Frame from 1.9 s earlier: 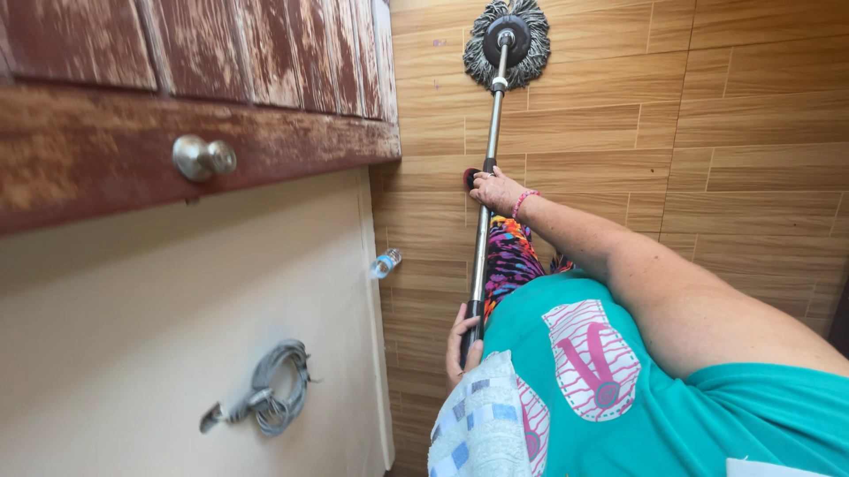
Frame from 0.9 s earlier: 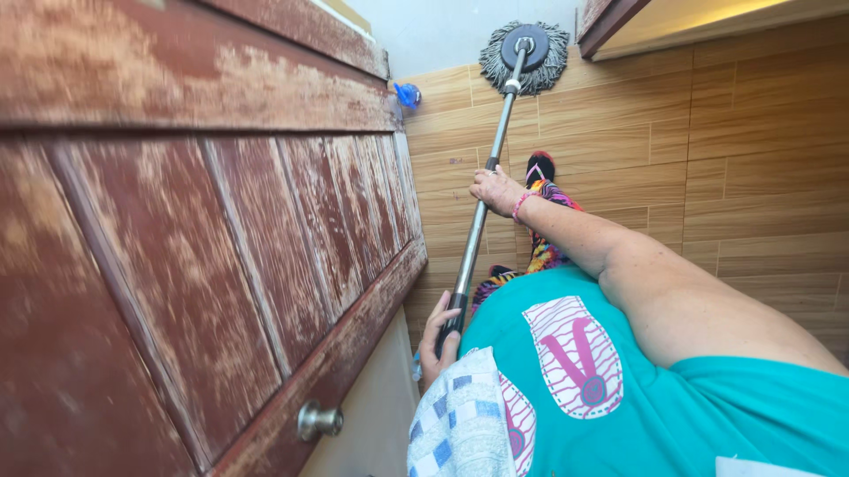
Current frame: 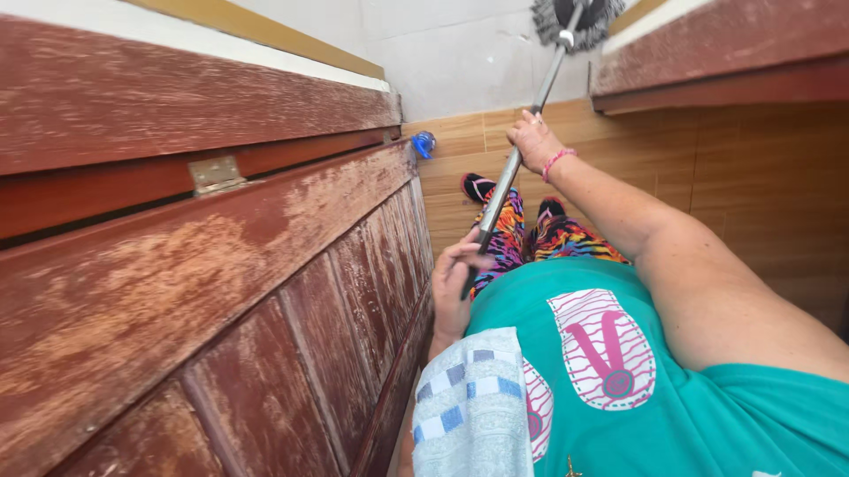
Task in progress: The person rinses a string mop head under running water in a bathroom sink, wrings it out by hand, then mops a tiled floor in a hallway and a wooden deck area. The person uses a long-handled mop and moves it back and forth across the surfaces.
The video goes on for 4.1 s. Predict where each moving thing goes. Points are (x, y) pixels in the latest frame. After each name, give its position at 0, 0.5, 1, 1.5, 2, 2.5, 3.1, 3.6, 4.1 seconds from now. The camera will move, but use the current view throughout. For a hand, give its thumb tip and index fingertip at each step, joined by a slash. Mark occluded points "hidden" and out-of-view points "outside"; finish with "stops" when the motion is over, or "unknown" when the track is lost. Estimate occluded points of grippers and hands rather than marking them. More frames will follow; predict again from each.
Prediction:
long-handled grey string mop: (536, 110) (403, 130) (399, 95) outside outside outside outside outside outside
left hand: (463, 263)/(478, 247) (285, 320)/(331, 267) (372, 223)/(333, 212) (454, 72)/(421, 43) outside outside outside outside outside
right hand: (511, 154)/(517, 145) (399, 176)/(409, 170) (398, 157)/(395, 149) (500, 45)/(503, 35) outside outside (349, 39)/(344, 29) (430, 17)/(429, 1) (494, 24)/(497, 10)

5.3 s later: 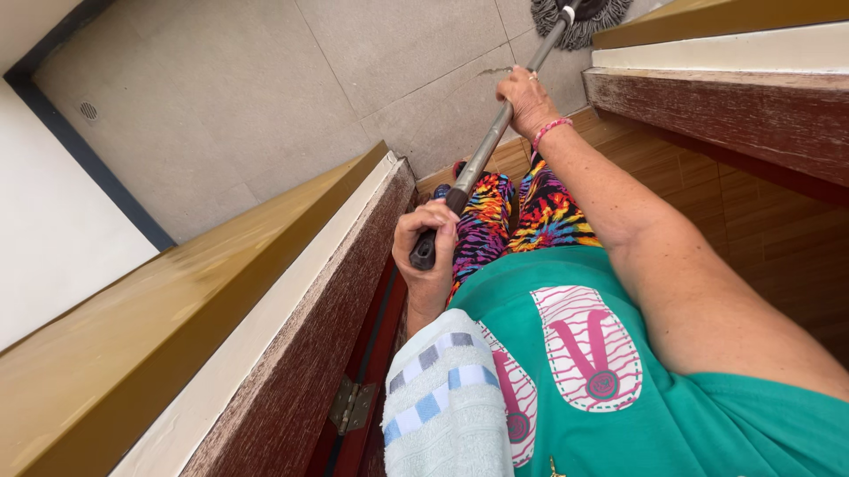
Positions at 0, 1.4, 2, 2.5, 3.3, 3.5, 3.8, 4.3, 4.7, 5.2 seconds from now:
long-handled grey string mop: (529, 70) outside outside outside outside (261, 28) outside outside outside (211, 53)
left hand: (455, 223)/(444, 223) (398, 96)/(375, 99) outside outside outside outside outside outside outside (292, 3)/outside
right hand: (508, 103)/(503, 98) (454, 29)/(450, 21) outside outside outside outside outside outside outside outside

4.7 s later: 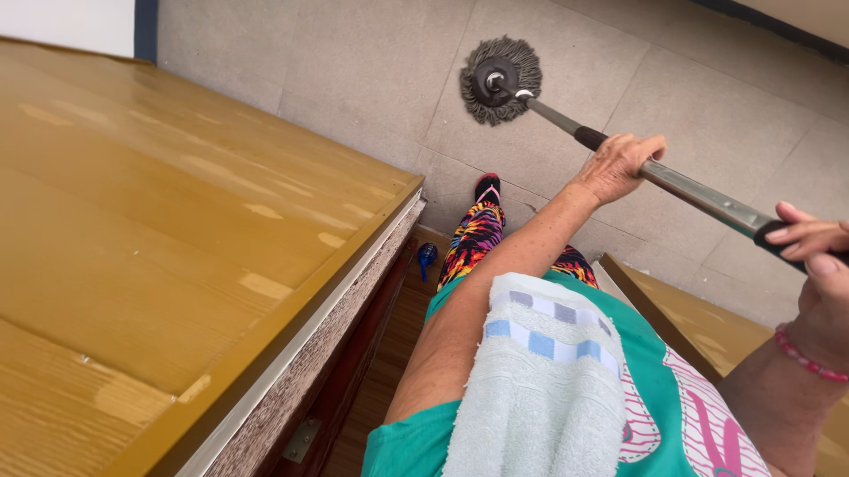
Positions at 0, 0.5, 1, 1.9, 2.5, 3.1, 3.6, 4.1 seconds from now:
long-handled grey string mop: (590, 138) (476, 138) (550, 151) (657, 99) (548, 74) (500, 153) (478, 155) (567, 165)
left hand: (657, 158)/(650, 163) (530, 132)/(533, 132) (591, 173)/(606, 163) (665, 153)/(672, 158) (595, 108)/(597, 111) (523, 166)/(519, 163) (529, 285)/(448, 229) (636, 289)/(641, 287)
right hand: (815, 263)/(817, 242) (650, 166)/(659, 150) (717, 281)/(723, 276) (734, 270)/(743, 268) (658, 218)/(666, 206) (602, 261)/(600, 247) (442, 199)/(447, 183) (477, 192)/(480, 183)

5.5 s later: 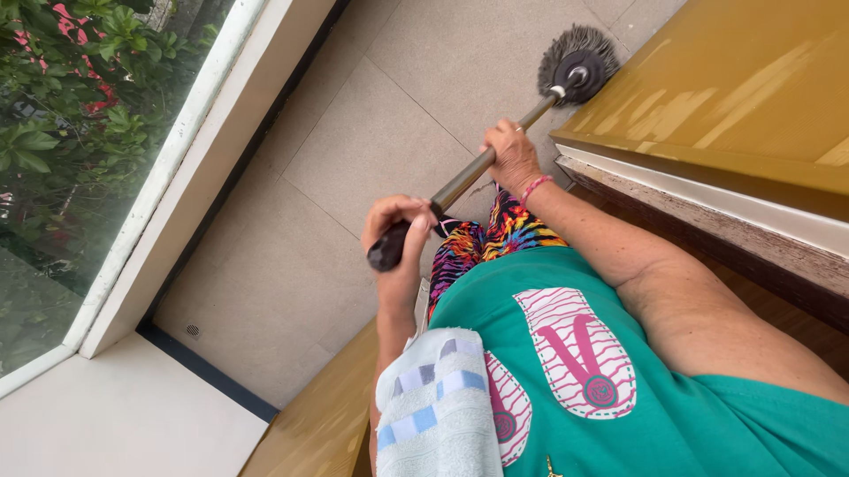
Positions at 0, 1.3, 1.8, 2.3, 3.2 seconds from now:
long-handled grey string mop: (517, 129) (448, 65) (381, 143) (294, 249) (269, 123)
left hand: (422, 219)/(412, 208) (455, 230)/(445, 229) (383, 314)/(377, 313) (365, 397)/(348, 398) (241, 304)/(205, 306)
right hand: (483, 151)/(488, 147) (457, 112)/(450, 107) (417, 178)/(407, 176) (346, 266)/(343, 267) (331, 170)/(321, 166)

